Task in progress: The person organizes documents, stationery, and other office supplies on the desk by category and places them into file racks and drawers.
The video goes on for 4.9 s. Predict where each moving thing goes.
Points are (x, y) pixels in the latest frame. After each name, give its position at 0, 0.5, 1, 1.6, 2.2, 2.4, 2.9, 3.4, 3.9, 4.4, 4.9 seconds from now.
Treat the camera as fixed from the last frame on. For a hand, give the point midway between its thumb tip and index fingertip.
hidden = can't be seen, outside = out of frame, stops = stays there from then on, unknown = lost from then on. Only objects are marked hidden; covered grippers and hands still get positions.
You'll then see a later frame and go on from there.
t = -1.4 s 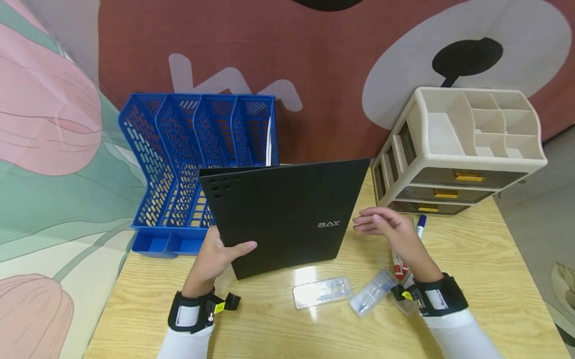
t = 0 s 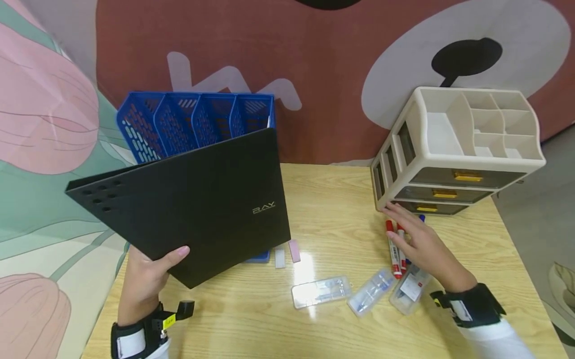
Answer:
black folder: (193, 203) (164, 200) (140, 193) (107, 180) (103, 168) (112, 164) (139, 153) (151, 139) (158, 129) (174, 127) (189, 139)
left hand: (181, 230) (162, 234) (143, 234) (122, 226) (127, 215) (136, 210) (156, 196) (170, 186) (177, 178) (190, 171) (203, 178)
right hand: (387, 223) (393, 227) (398, 230) (395, 237) (390, 244) (387, 247) (384, 248) (382, 252) stops

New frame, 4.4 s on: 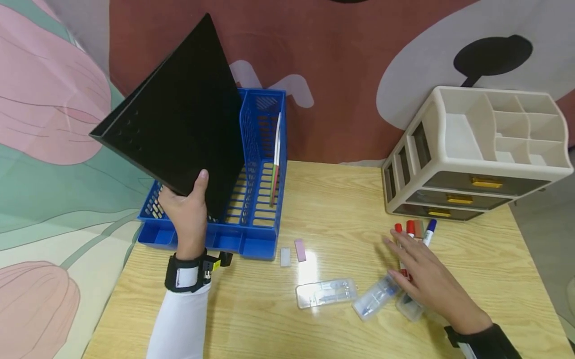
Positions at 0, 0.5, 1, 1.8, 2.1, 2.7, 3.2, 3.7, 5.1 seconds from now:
black folder: (184, 122) (198, 134) (210, 144) (217, 149) (216, 149) (216, 148) (219, 149) stops
left hand: (199, 167) (211, 174) (221, 183) (231, 193) (231, 194) (224, 193) (224, 192) (227, 193) (295, 263)
right hand: (389, 258) (390, 260) (401, 260) (416, 257) (422, 253) (429, 243) (428, 244) (428, 245) (405, 246)

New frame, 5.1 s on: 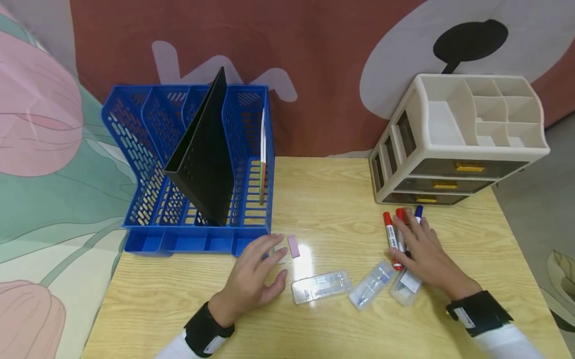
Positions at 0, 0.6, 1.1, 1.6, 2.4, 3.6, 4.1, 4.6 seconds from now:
clear flat case with silvery contents: (321, 287) (333, 285) (323, 283) (328, 279) (325, 273) (308, 242) (309, 250) (308, 250)
clear case with bluish contents: (372, 284) (372, 284) (368, 288) (361, 295) (350, 289) (335, 252) stops
clear compass case with white label: (408, 283) (407, 287) (402, 291) (399, 298) (387, 284) (370, 247) (370, 241) (372, 237)
red-capped marker: (392, 239) (388, 236) (381, 239) (370, 242) (347, 233) (333, 207) (337, 210) (337, 210)
red-capped marker: (401, 232) (398, 229) (389, 228) (379, 231) (349, 221) (336, 199) (342, 204) (342, 204)
blue-capped marker: (417, 221) (412, 223) (405, 223) (394, 226) (364, 214) (348, 188) (352, 196) (352, 196)
left hand: (287, 261) (348, 291) (347, 293) (354, 314) (340, 297) (332, 261) (325, 246) (314, 243)
right hand: (395, 235) (388, 235) (381, 238) (371, 244) (350, 236) (335, 207) (365, 208) (413, 201)

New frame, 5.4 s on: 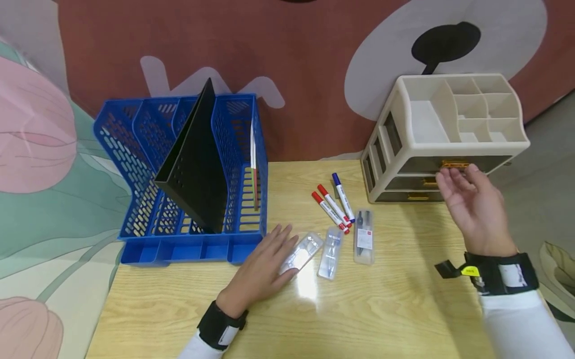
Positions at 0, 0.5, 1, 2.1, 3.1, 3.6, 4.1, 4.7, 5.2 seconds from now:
translucent drawer with gold handle: (455, 164) (455, 164) (457, 169) (468, 190) (471, 193) stops
left hand: (300, 254) (292, 261) (289, 262) (293, 257) (295, 248) (300, 243) (317, 232) (322, 222) (326, 215)
right hand: (472, 166) (468, 162) (474, 174) (487, 211) unknown

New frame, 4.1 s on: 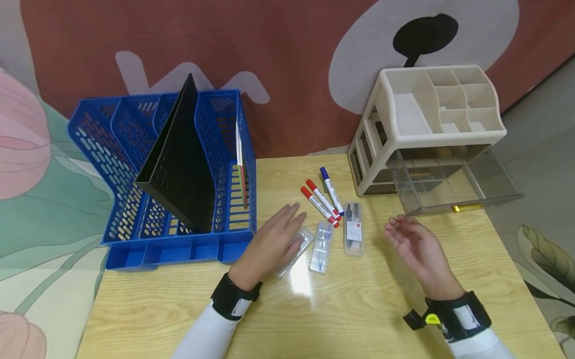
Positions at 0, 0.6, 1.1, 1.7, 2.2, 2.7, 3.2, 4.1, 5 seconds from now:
red-capped marker: (319, 206) (319, 206) (319, 206) (322, 210) (320, 218) (319, 216) (325, 205) (339, 213) (424, 198)
left hand: (307, 227) (311, 217) (315, 210) (316, 209) (313, 212) (311, 215) (316, 214) (322, 227) (298, 231)
right hand: (406, 221) (358, 215) (340, 211) (339, 211) (332, 218) (331, 216) (334, 203) (338, 212) (428, 198)

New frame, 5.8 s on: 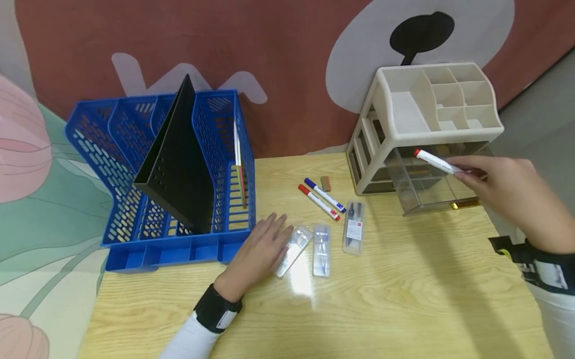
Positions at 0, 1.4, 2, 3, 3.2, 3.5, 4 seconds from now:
red-capped marker: (442, 165) (404, 180) stops
red-capped marker: (319, 202) (319, 202) (319, 202) (319, 202) (319, 202) (312, 197) (309, 194)
blue-capped marker: (325, 195) (325, 195) (325, 195) (325, 195) (325, 195) (314, 188) (313, 187)
left hand: (292, 238) (288, 250) (285, 250) (282, 250) (284, 249) (286, 245) (289, 244)
right hand: (454, 168) (407, 174) (412, 164) (338, 190) (325, 194) (317, 195) (317, 200)

